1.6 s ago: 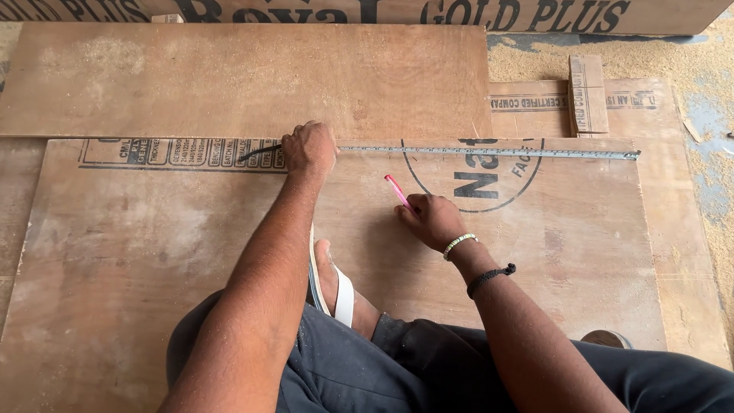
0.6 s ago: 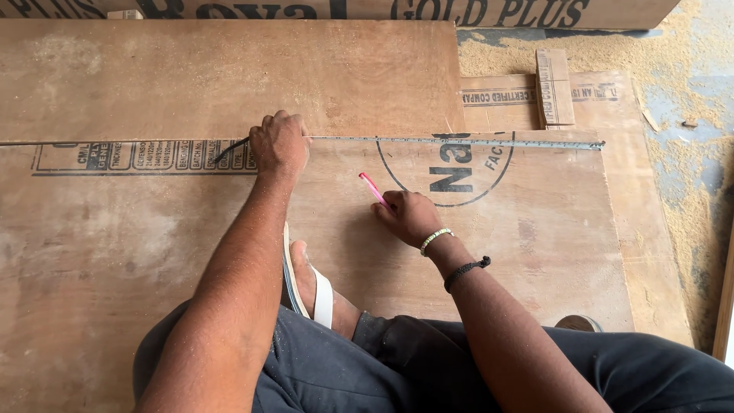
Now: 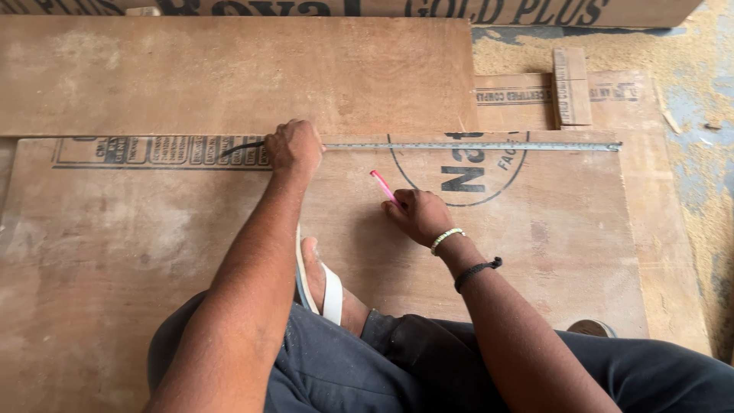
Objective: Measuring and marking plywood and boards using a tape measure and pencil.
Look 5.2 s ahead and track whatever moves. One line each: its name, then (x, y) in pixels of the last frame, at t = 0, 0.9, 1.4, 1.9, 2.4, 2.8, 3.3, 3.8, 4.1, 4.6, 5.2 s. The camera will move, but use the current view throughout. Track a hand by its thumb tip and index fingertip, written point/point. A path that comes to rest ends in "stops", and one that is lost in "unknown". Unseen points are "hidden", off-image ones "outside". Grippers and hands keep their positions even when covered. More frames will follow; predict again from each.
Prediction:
pink pencil: (388, 190) (469, 163) (468, 170) (449, 164) (446, 160) (444, 159) (444, 159) (444, 158) (530, 142) (535, 151) (503, 151)
right hand: (385, 205)/(397, 213) (450, 158)/(438, 161) (460, 165)/(452, 159) (442, 162)/(431, 156) (439, 158)/(429, 153) (439, 158)/(428, 154) (439, 157)/(428, 154) (438, 157)/(428, 153) (527, 132)/(517, 140) (534, 145)/(527, 144) (499, 150)/(492, 145)

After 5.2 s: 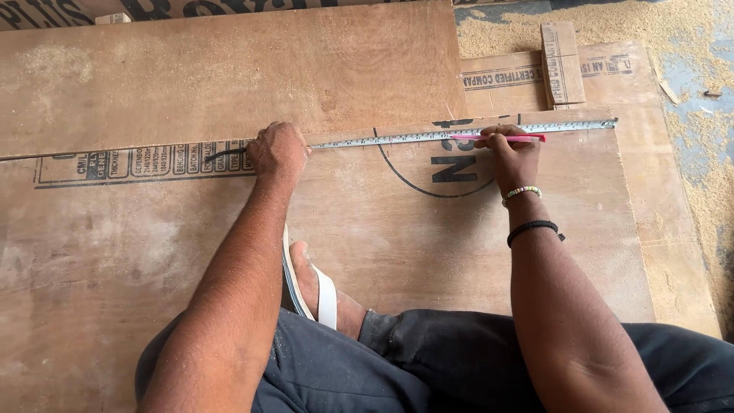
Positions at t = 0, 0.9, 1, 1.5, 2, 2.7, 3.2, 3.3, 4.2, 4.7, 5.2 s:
pink pencil: (498, 138) (498, 139) (498, 139) (546, 123) (585, 122) (561, 127) (559, 126) (558, 126) (561, 127) (564, 130) (586, 132)
right hand: (494, 136)/(486, 132) (492, 139)/(482, 137) (491, 138)/(483, 136) (541, 113)/(533, 118) (581, 119)/(567, 119) (551, 125)/(541, 122) (548, 126)/(538, 123) (547, 126)/(538, 123) (549, 127)/(541, 123) (549, 128)/(541, 127) (582, 129)/(575, 132)

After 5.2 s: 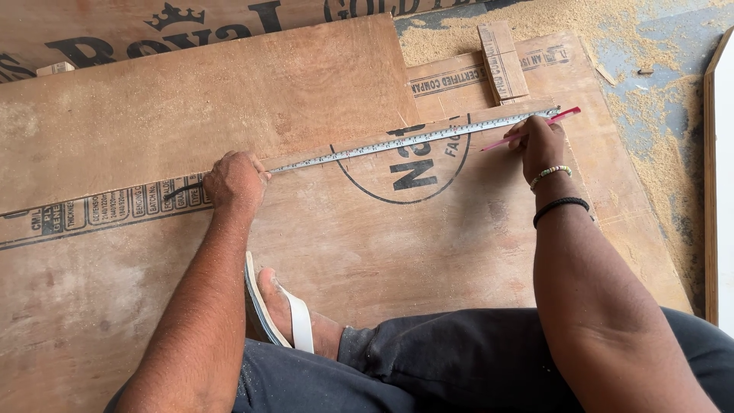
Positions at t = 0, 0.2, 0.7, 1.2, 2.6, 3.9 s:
pink pencil: (531, 130) (543, 128) (576, 133) (557, 132) (566, 136) (563, 139)
right hand: (527, 126)/(522, 130) (538, 126)/(534, 128) (563, 124)/(555, 120) (542, 128)/(533, 124) (551, 129)/(541, 125) (543, 133)/(536, 128)

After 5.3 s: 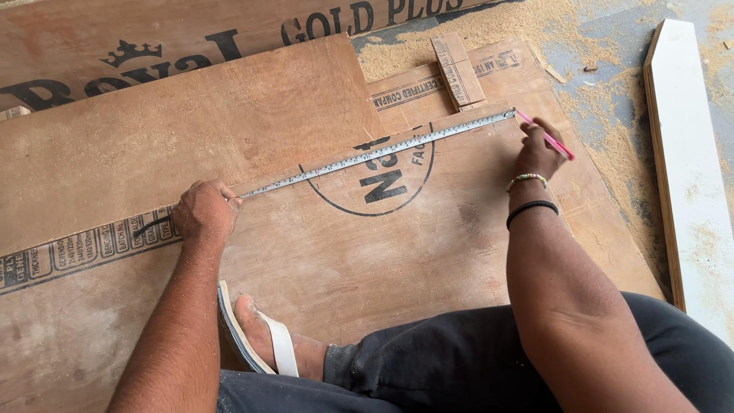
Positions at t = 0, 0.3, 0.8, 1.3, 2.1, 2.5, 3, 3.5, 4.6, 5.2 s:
steel tape measure: (354, 159) (354, 160) (353, 160) (355, 161) (367, 163) (349, 173) (358, 183) (331, 188) (303, 189) (353, 175)
pink pencil: (545, 134) (537, 136) (533, 138) (534, 138) (439, 138) (357, 182) (387, 180) (378, 185) (392, 176) (504, 141)
left hand: (239, 204)/(231, 208) (238, 204)/(230, 208) (238, 205)/(231, 209) (238, 204)/(231, 207) (244, 200)/(232, 197) (248, 200)/(245, 200) (252, 218)/(247, 213) (261, 206)/(263, 201) (233, 203)/(240, 204) (229, 200)/(231, 203)
right hand: (535, 128)/(533, 122) (527, 130)/(525, 122) (523, 130)/(516, 127) (523, 129)/(516, 126) (426, 133)/(417, 130) (349, 189)/(337, 164) (377, 179)/(373, 179) (368, 183)/(365, 182) (387, 169)/(383, 171) (501, 137)/(489, 139)

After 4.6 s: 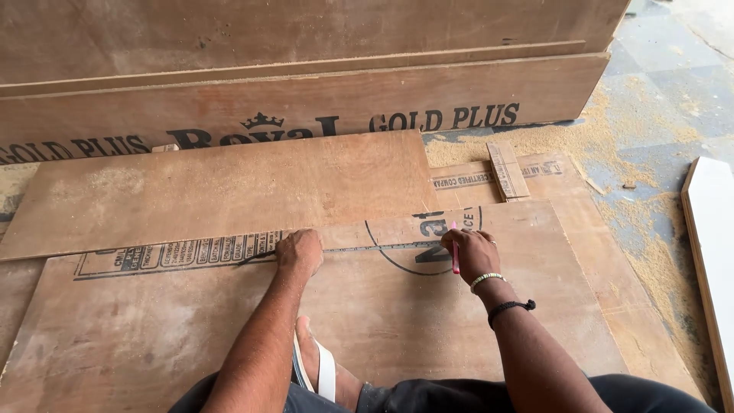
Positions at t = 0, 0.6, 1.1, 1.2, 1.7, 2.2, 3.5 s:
steel tape measure: (373, 248) (417, 244) (420, 241) (419, 239) (413, 233) stops
pink pencil: (454, 250) (564, 237) (565, 223) (565, 226) (553, 239) (546, 232) (541, 227)
right hand: (450, 244)/(446, 245) (561, 234)/(549, 234) (551, 225)/(565, 215) (553, 225)/(567, 218) (552, 236)/(555, 230) (549, 229)/(550, 214) (538, 225)/(547, 214)

